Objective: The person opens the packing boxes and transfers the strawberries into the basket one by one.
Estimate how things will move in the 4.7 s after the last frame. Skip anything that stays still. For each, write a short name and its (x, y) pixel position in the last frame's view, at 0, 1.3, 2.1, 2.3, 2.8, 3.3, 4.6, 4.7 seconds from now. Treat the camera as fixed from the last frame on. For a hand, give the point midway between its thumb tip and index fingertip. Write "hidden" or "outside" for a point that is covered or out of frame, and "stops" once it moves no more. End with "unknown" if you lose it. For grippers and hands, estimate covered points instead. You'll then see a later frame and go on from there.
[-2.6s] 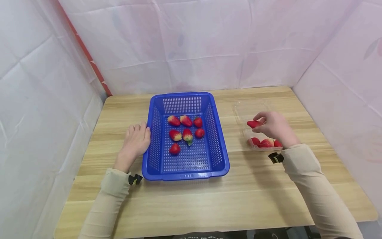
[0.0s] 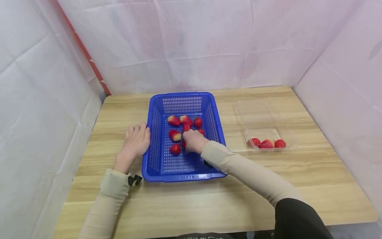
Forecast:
small round red strawberry: (254, 143) (254, 143) (254, 143) (254, 143) (255, 140) (255, 138) (250, 125) (246, 124)
right hand: (191, 149) (213, 121) (270, 140) (269, 140) (265, 140) (259, 139) (256, 126) (252, 126)

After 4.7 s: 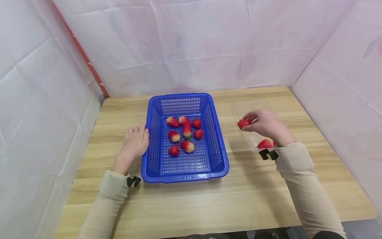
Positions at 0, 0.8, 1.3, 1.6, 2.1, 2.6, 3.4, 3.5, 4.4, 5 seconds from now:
small round red strawberry: (244, 124) (211, 125) (201, 136) (200, 137) (200, 142) (201, 147) (202, 143) stops
right hand: (250, 125) (216, 127) (206, 139) (205, 141) (204, 142) (200, 145) (216, 131) (224, 128) (274, 138) (270, 143)

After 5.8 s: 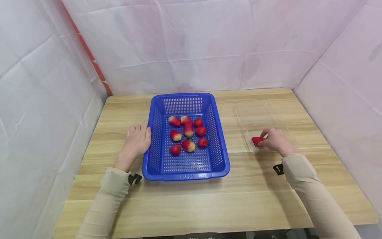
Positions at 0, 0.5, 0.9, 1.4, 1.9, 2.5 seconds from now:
long red strawberry with pale end: (258, 141) (259, 132) (251, 129) (231, 124) (207, 124) (191, 131)
right hand: (269, 142) (269, 134) (260, 130) (240, 126) (217, 126) (197, 133)

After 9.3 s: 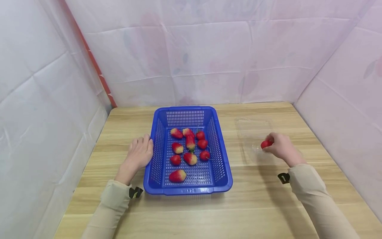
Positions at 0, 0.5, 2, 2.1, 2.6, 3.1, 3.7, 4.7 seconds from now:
round red strawberry: (267, 143) (265, 134) (194, 159) (194, 164) (194, 176) stops
right hand: (273, 148) (270, 135) (199, 163) (199, 167) (198, 175) (197, 175) (227, 141) (241, 132)

